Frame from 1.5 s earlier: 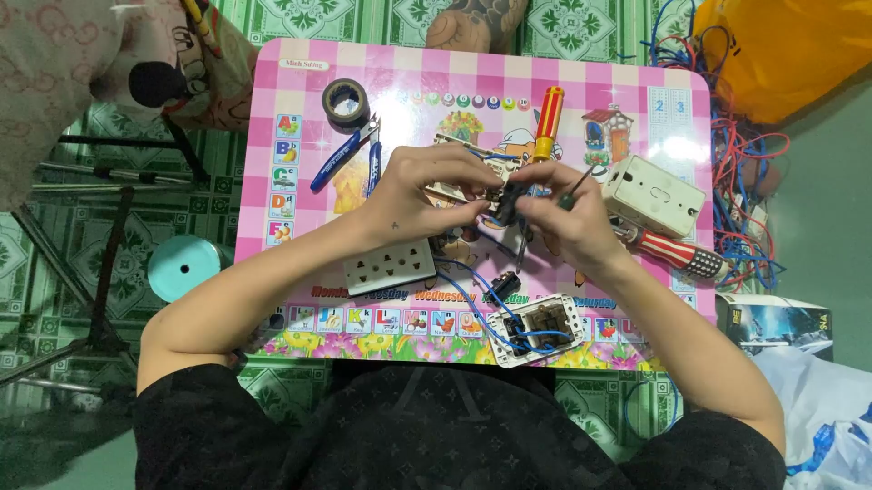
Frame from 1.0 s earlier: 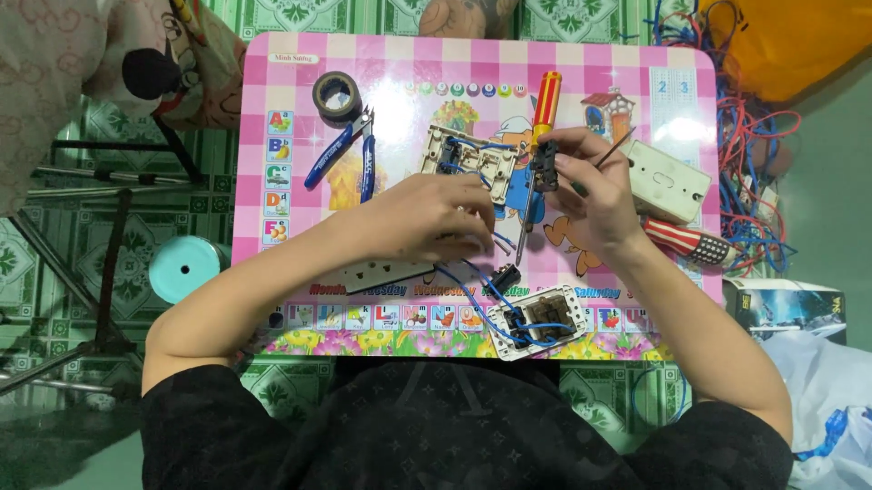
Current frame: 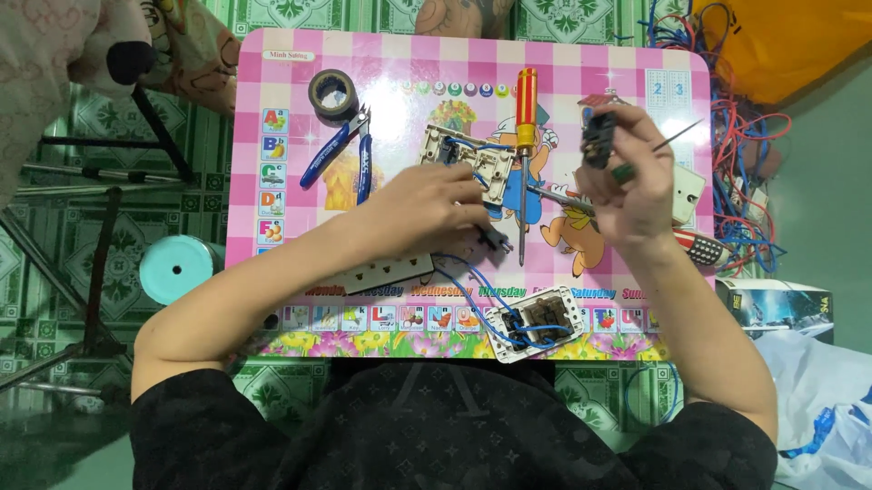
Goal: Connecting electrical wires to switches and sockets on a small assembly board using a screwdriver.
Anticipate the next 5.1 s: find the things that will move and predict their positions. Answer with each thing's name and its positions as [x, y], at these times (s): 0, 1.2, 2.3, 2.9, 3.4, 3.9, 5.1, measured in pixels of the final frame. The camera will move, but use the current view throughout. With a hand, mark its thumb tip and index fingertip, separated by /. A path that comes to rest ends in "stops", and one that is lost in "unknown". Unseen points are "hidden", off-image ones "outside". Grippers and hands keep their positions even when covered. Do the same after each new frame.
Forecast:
black switch module: [598, 140] [817, 74] [754, 89] [640, 138] [623, 140] [606, 151] [533, 185]
small green screwdriver: [640, 159] [818, 140] [765, 142] [671, 168] [654, 167] [646, 178] [609, 186]
black switch module: [492, 241] [476, 225] stops
cream plastic mounting box: [684, 195] [679, 180] [603, 126] stops
white three-outlet socket: [388, 274] [388, 274] [388, 274] [364, 246] [376, 241] [379, 255] [379, 255]
white wall plate with brown socket: [535, 324] [535, 324] [535, 324] [535, 324] [535, 324] [526, 315] [521, 306]
left hand: [477, 226]/[487, 220] [600, 178]/[642, 151] [450, 198]/[468, 164] [360, 278]/[381, 201] [369, 267]/[402, 212] [482, 329]/[527, 330] [451, 231]/[454, 225]
right hand: [617, 134]/[595, 111] [847, 95]/[806, 78] [784, 95]/[740, 93] [658, 134]/[658, 132] [641, 135]/[639, 128] [626, 156]/[630, 139] [546, 195]/[547, 168]

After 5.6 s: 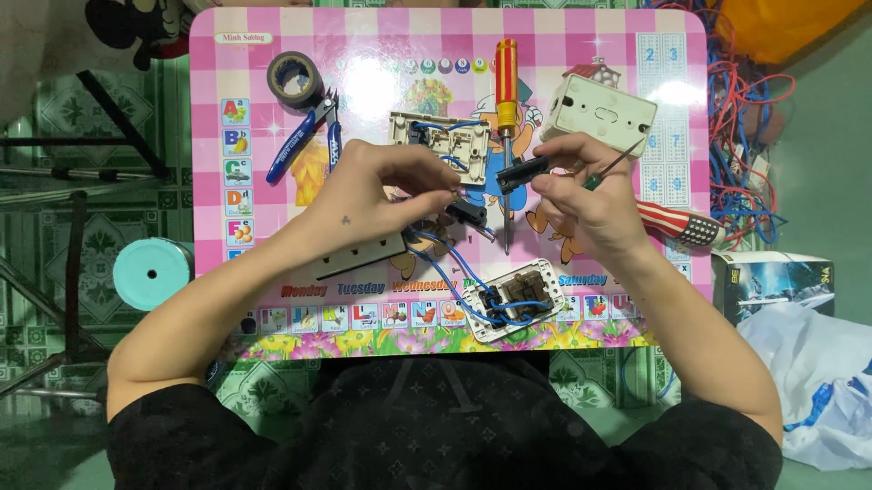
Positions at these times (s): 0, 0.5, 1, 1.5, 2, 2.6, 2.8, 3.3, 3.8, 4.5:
black switch module: [523, 173] [494, 201] [484, 220] [483, 221] [478, 228] [477, 226] [484, 215] [479, 205] [519, 162] [540, 160]
small green screwdriver: [604, 173] [575, 194] [564, 206] [564, 211] [553, 216] [553, 216] [560, 210] [560, 194] [583, 173] [594, 174]
cream switch plate with blue wires: [439, 146] [439, 146] [439, 146] [439, 146] [439, 146] [439, 146] [439, 146] [439, 146] [441, 150] [460, 142]
left hand: [446, 199]/[458, 185] [451, 191]/[465, 170] [467, 223]/[466, 205] [463, 216]/[475, 213] [468, 210]/[473, 213] [479, 213]/[474, 211] [483, 267]/[486, 208] [466, 213]/[488, 183] [425, 185]/[432, 109] [452, 177]/[444, 100]
right hand: [533, 182]/[537, 152] [514, 218]/[517, 182] [502, 232]/[501, 198] [499, 234]/[497, 200] [497, 235]/[492, 206] [495, 231]/[489, 200] [502, 222]/[497, 187] [512, 198]/[495, 193] [529, 184]/[511, 146] [545, 163]/[535, 154]

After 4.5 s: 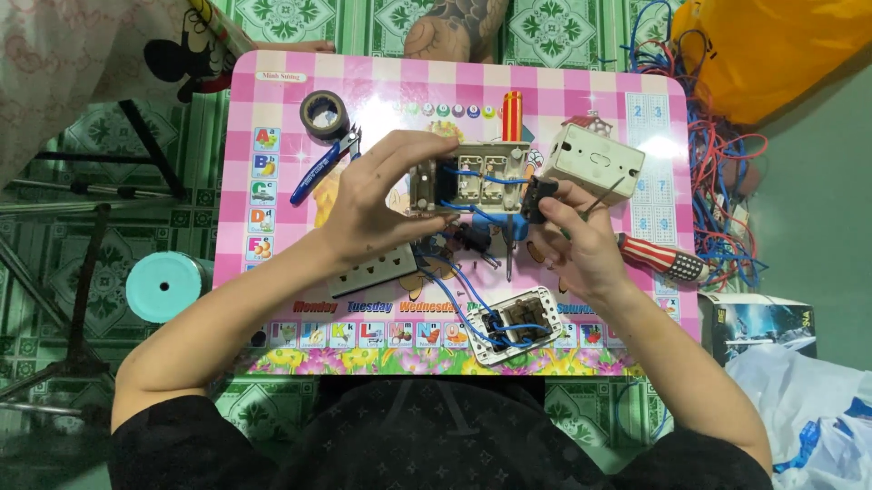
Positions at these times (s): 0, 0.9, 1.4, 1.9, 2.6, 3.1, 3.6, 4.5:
black switch module: [540, 199] [512, 198] [488, 192] [470, 203] [454, 183] [451, 187] stops
small green screwdriver: [589, 212] [567, 221] [559, 237] [547, 239] [520, 188] [517, 195] [518, 198] [565, 151]
cream switch plate with blue wires: [469, 180] [502, 178] [488, 174] [481, 181] [463, 187] [458, 191] stops
left hand: [460, 210]/[458, 143] [482, 220]/[513, 206] [473, 213]/[498, 187] [465, 214]/[494, 168] [445, 201]/[460, 145] [442, 212]/[450, 168] [443, 208]/[460, 156] [440, 211]/[454, 169]
right hand: [544, 201]/[535, 193] [502, 220]/[514, 203] [493, 229]/[495, 197] [496, 248]/[490, 190] [474, 201]/[469, 179] [473, 218]/[467, 180] [474, 221]/[467, 182] [542, 169]/[572, 103]

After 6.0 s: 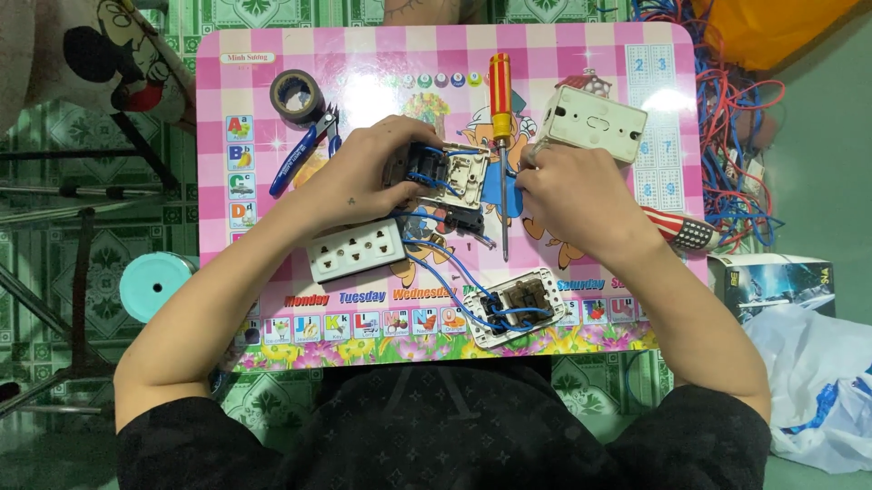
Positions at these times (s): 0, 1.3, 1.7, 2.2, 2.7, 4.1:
white three-outlet socket: [356, 250] [356, 250] [356, 250] [356, 250] [353, 289] [389, 274]
white wall plate with brown socket: [515, 306] [515, 306] [515, 306] [515, 306] [520, 307] [553, 315]
left hand: [417, 188]/[439, 143] [423, 187]/[450, 160] [429, 187]/[443, 142] [417, 197]/[441, 118] [332, 322]/[333, 267] [337, 225]/[347, 199]
right hand: [527, 185]/[527, 184] [535, 174]/[528, 177] [535, 170]/[529, 168] [526, 168]/[530, 168] [529, 350]/[503, 311] [673, 268]/[691, 228]

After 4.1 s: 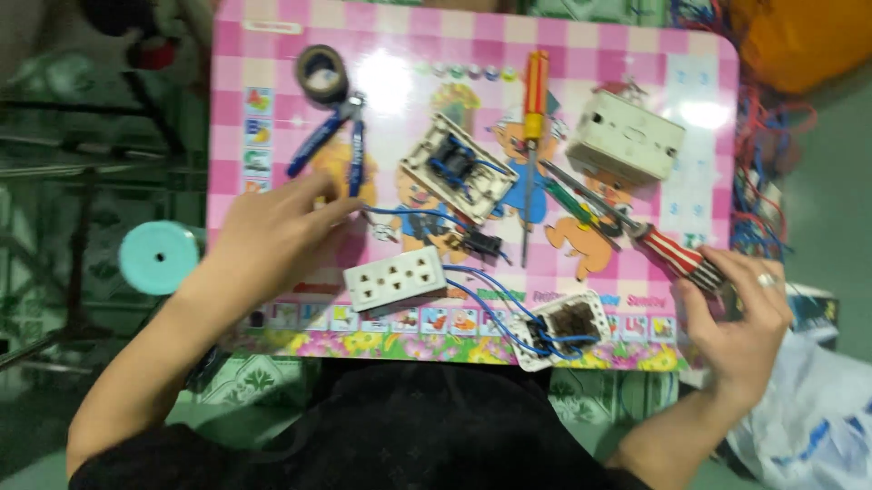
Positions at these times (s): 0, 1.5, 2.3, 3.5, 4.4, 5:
short blue wire: [416, 214] [498, 172] [508, 175] [511, 146] [610, 236] [536, 244]
blue-handled wire cutters: [339, 136] [339, 136] [339, 136] [339, 136] [345, 160] [344, 214]
left hand: [343, 227]/[356, 201] [406, 147]/[383, 91] [435, 163]/[439, 137] [415, 118]/[417, 118] [353, 177]/[306, 139] [297, 230]/[319, 200]
right hand: [683, 289]/[704, 250] [599, 176]/[593, 186] [576, 183]/[575, 180] [569, 183]/[566, 174] [623, 242]/[627, 228] [620, 276]/[650, 301]

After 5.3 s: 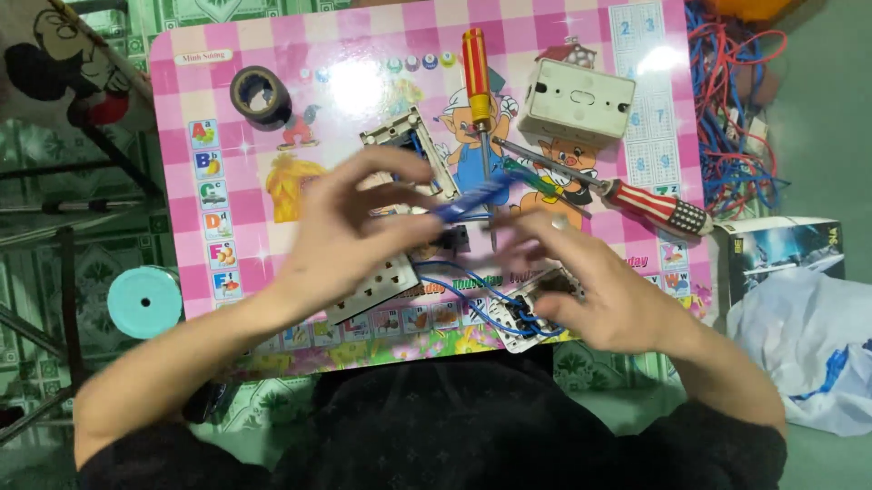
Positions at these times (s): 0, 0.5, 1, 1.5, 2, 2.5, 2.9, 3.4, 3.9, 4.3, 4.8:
blue-handled wire cutters: [474, 199] [594, 96] [653, 147] [784, 257] outside [704, 258] [750, 283] [698, 306] [486, 286] [514, 228] [489, 225]
left hand: [434, 230]/[424, 176] [467, 245]/[468, 218] [361, 261]/[360, 257] [334, 266]/[335, 249] [243, 267]/[246, 256] [241, 273]/[245, 248] [280, 242]/[292, 217] [546, 234]/[567, 215] [424, 240]/[429, 222] [449, 225]/[442, 208] [422, 208]/[424, 187]
right hand: [533, 297]/[491, 228] [633, 123]/[598, 125] [636, 177]/[618, 176] [728, 251]/[756, 265] outside [686, 259]/[695, 266] [738, 268]/[743, 277] [630, 248]/[641, 232] [474, 237]/[476, 234] [488, 248]/[490, 195] [485, 241]/[480, 199]

